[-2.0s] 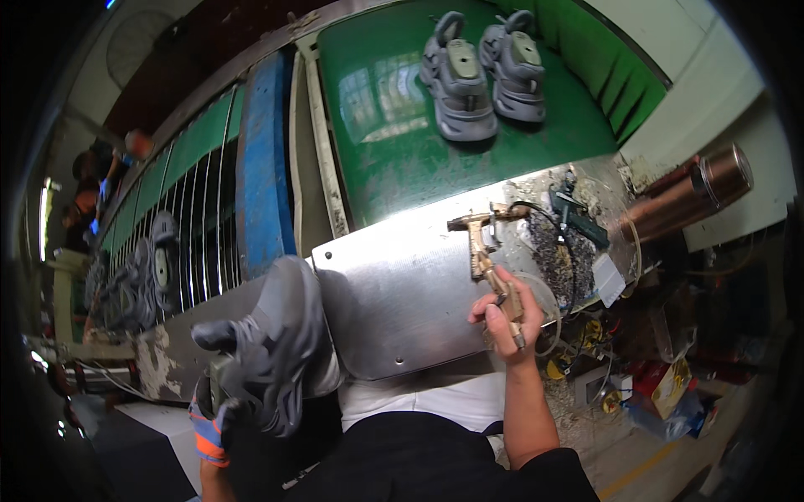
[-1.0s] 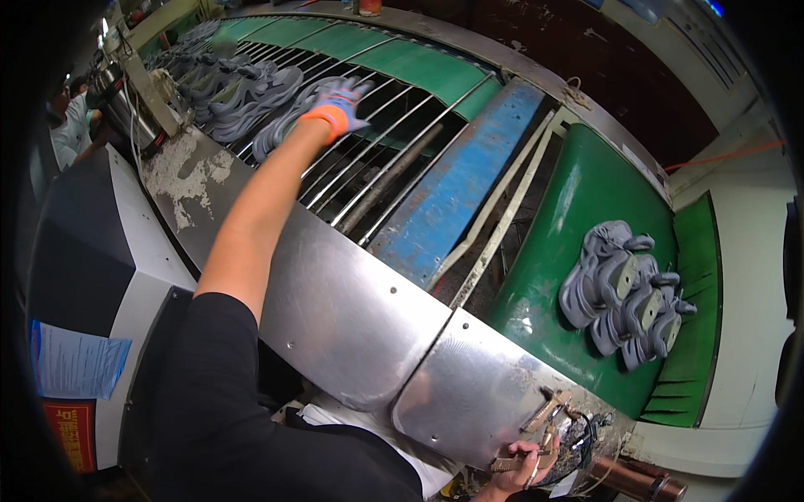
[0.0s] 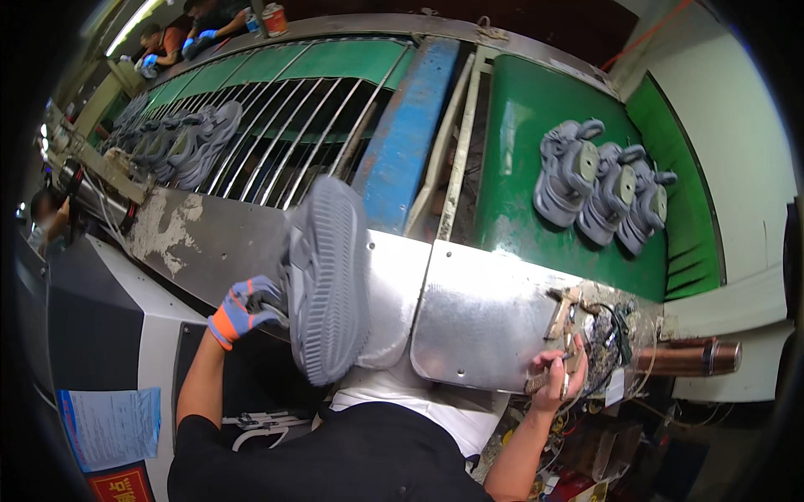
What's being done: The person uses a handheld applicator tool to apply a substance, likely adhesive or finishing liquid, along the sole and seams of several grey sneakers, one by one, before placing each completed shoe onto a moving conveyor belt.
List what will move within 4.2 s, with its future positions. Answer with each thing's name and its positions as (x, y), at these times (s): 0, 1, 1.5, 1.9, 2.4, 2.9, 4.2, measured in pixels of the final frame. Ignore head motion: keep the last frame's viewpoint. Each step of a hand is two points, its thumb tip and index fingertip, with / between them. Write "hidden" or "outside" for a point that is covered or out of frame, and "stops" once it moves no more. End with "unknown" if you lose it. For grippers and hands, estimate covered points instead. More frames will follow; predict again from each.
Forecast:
brass applicator gun: (567, 364) (531, 363) (504, 301) (498, 289) (460, 323) (449, 335) (397, 309)
grey sneaker: (324, 279) (383, 360) (366, 352) (378, 281) (397, 247) (402, 249) (309, 288)
left hand: (279, 316)/(276, 300) (347, 287)/(313, 165) (420, 245)/(417, 136) (402, 188)/(408, 114) (375, 148)/(384, 107) (340, 131)/(363, 107) (242, 333)/(262, 331)
right hand: (560, 360)/(577, 335) (521, 370)/(536, 334) (478, 320)/(491, 245) (478, 296)/(490, 242) (445, 332)/(455, 294) (435, 343)/(444, 304) (382, 309)/(386, 280)

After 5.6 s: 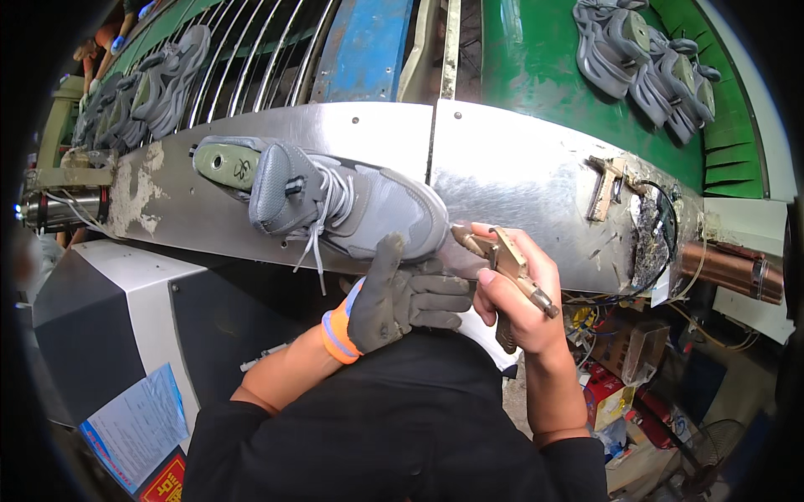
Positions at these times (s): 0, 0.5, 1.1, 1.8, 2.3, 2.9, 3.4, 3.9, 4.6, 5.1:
brass applicator gun: (505, 264) (477, 266) (479, 166) (465, 236) (441, 222) (466, 266) (576, 253) (581, 249) (600, 251) (598, 247)
grey sneaker: (324, 201) (317, 198) (318, 201) (361, 225) (365, 216) (362, 216) (400, 19) outside outside outside
grey sneaker: (176, 79) (176, 79) (176, 79) (176, 79) (176, 79) (176, 79) (176, 79) (176, 79) (216, 67) (300, 159)
left hand: (386, 230)/(462, 262) (419, 195)/(473, 220) (270, 293)/(232, 227) (356, 311)/(292, 245) (360, 309)/(297, 248) (372, 318)/(294, 250) outside (573, 6)/outside (192, 56)/(174, 58) (292, 263)/(283, 219)
right hand: (485, 274)/(475, 235) (460, 270)/(469, 224) (462, 167)/(444, 151) (445, 238)/(454, 195) (424, 223)/(432, 176) (453, 280)/(435, 242) (560, 255)/(578, 222) (569, 265)/(588, 231) (594, 251)/(609, 219) (588, 249)/(602, 210)

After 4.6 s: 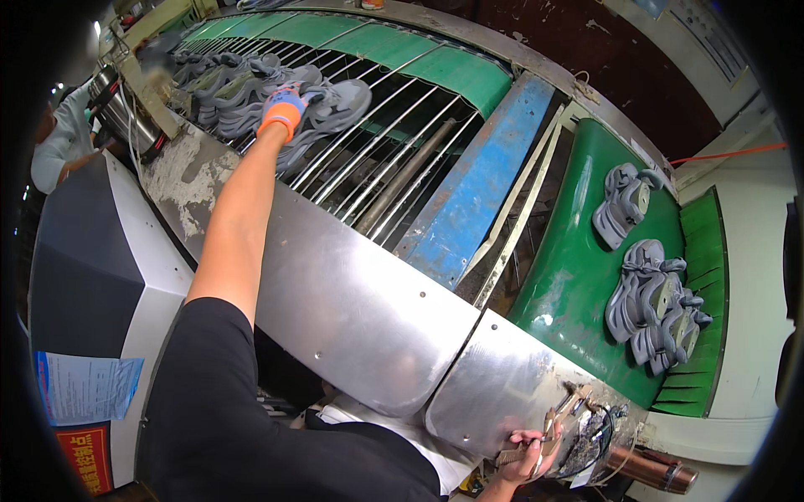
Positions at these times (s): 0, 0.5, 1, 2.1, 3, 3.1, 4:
brass applicator gun: (544, 442) (543, 439) (538, 438) (561, 421) (471, 428) (467, 430) (432, 390)
grey sneaker: (317, 122) (354, 293) (401, 378) (497, 424) (465, 373) (446, 356) (356, 332)
left hand: (307, 98)/(292, 85) (316, 369)/(325, 332) (410, 399)/(462, 378) (523, 370)/(548, 252) (418, 209)/(460, 175) (387, 195)/(424, 166) (270, 374)/(287, 369)
right hand: (539, 442)/(560, 421) (535, 440)/(557, 414) (528, 444)/(551, 418) (538, 429)/(567, 384) (456, 431)/(473, 401) (454, 433)/(468, 404) (421, 389)/(430, 358)

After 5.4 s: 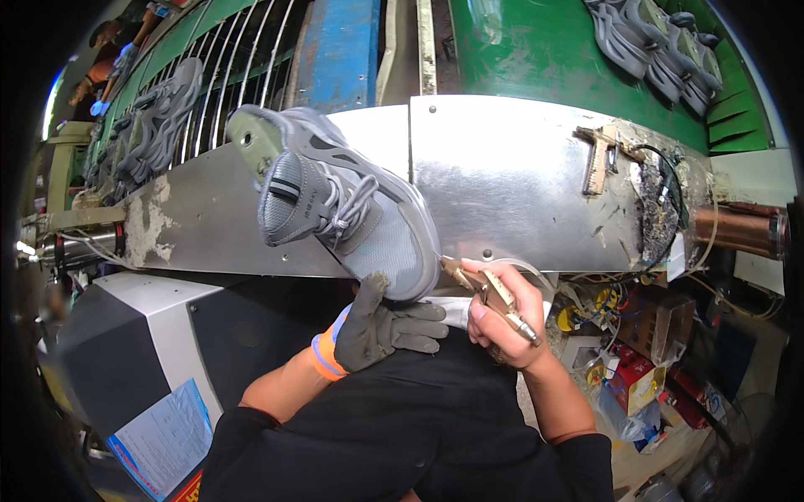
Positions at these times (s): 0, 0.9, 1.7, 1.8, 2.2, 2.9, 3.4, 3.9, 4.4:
brass applicator gun: (492, 294) (526, 249) (524, 245) (524, 233) (505, 255) (586, 233) (587, 231) (599, 232) (600, 227)
grey sneaker: (339, 201) (350, 194) (348, 193) (348, 192) (346, 191) (314, 182) (588, 23) (603, 32) (603, 32)
grey sneaker: (170, 115) (170, 115) (170, 115) (170, 115) (170, 115) (170, 115) (170, 115) (170, 115) (193, 108)
left hand: (367, 269)/(431, 287) (435, 210)/(491, 230) (248, 227)/(224, 164) (251, 225)/(225, 162) (247, 225)/(222, 163) (228, 237)/(220, 196) (628, 30)/outside (196, 50)/(170, 38) (165, 109)/(153, 102)
right hand: (476, 308)/(465, 267) (503, 253)/(519, 205) (501, 245)/(509, 196) (507, 236)/(501, 190) (488, 258)/(489, 211) (571, 237)/(586, 196) (572, 233)/(586, 195) (588, 238)/(601, 202) (591, 229)/(603, 194)

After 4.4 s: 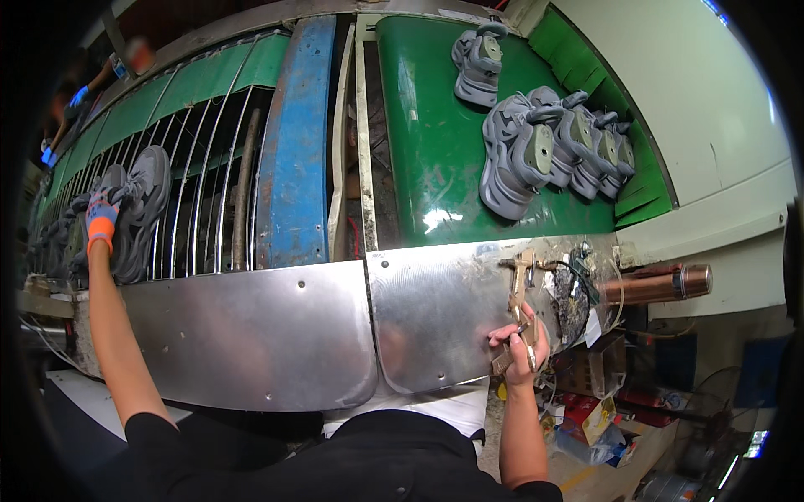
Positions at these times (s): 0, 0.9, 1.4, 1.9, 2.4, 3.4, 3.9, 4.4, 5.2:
brass applicator gun: (523, 331) (523, 338) (501, 371) (510, 404) (485, 333) (431, 370) (424, 375) (418, 368) (363, 363)
grey sneaker: (139, 211) (267, 369) (341, 421) (366, 409) (353, 383) (326, 341) (317, 330) (272, 308) (268, 350)
left hand: (112, 203)/(101, 191) (351, 379)/(362, 352) (292, 392)/(212, 288) (360, 388)/(303, 232) (335, 341)/(290, 195) (252, 278)/(240, 176) (222, 276)/(219, 199) (175, 284)/(175, 246) (254, 437)/(282, 427)
right hand: (516, 336)/(522, 304) (514, 341)/(524, 302) (488, 388)/(486, 336) (471, 423)/(459, 356) (463, 357)/(443, 270) (417, 380)/(409, 345) (412, 385)/(403, 351) (408, 377)/(394, 345) (349, 369)/(342, 336)

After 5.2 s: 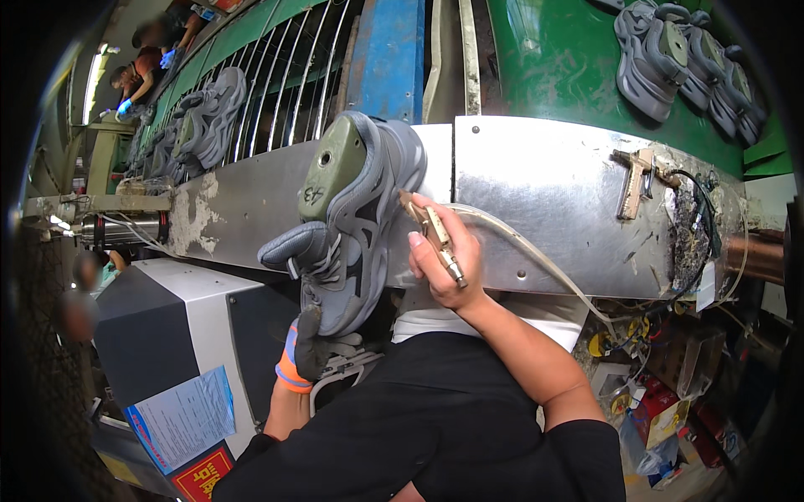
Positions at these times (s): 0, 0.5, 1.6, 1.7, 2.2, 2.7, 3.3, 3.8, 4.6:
brass applicator gun: (435, 236) (435, 249) (515, 292) (500, 295) (640, 264) (645, 273) (653, 279) (669, 266) (657, 264)
grey sneaker: (349, 223) (350, 207) (366, 218) (366, 214) (360, 210) (396, 150) outside stops
grey sneaker: (214, 118) (214, 118) (214, 118) (214, 118) (214, 118) (214, 118) (214, 118) (242, 107) (363, 200)
left hand: (302, 304)/(340, 304) (333, 295)/(383, 297) (433, 229)/(499, 250) (433, 222)/(489, 246) (272, 253)/(244, 186) (324, 167)/(334, 149) (521, 2)/outside (225, 98)/(206, 94) (343, 293)/(351, 231)
right hand: (415, 238)/(417, 201) (416, 254)/(408, 220) (490, 298)/(500, 251) (482, 298)/(495, 252) (627, 266)/(640, 226) (636, 274)/(655, 241) (646, 280)/(664, 251) (664, 273)/(663, 248) (651, 263)/(672, 230)

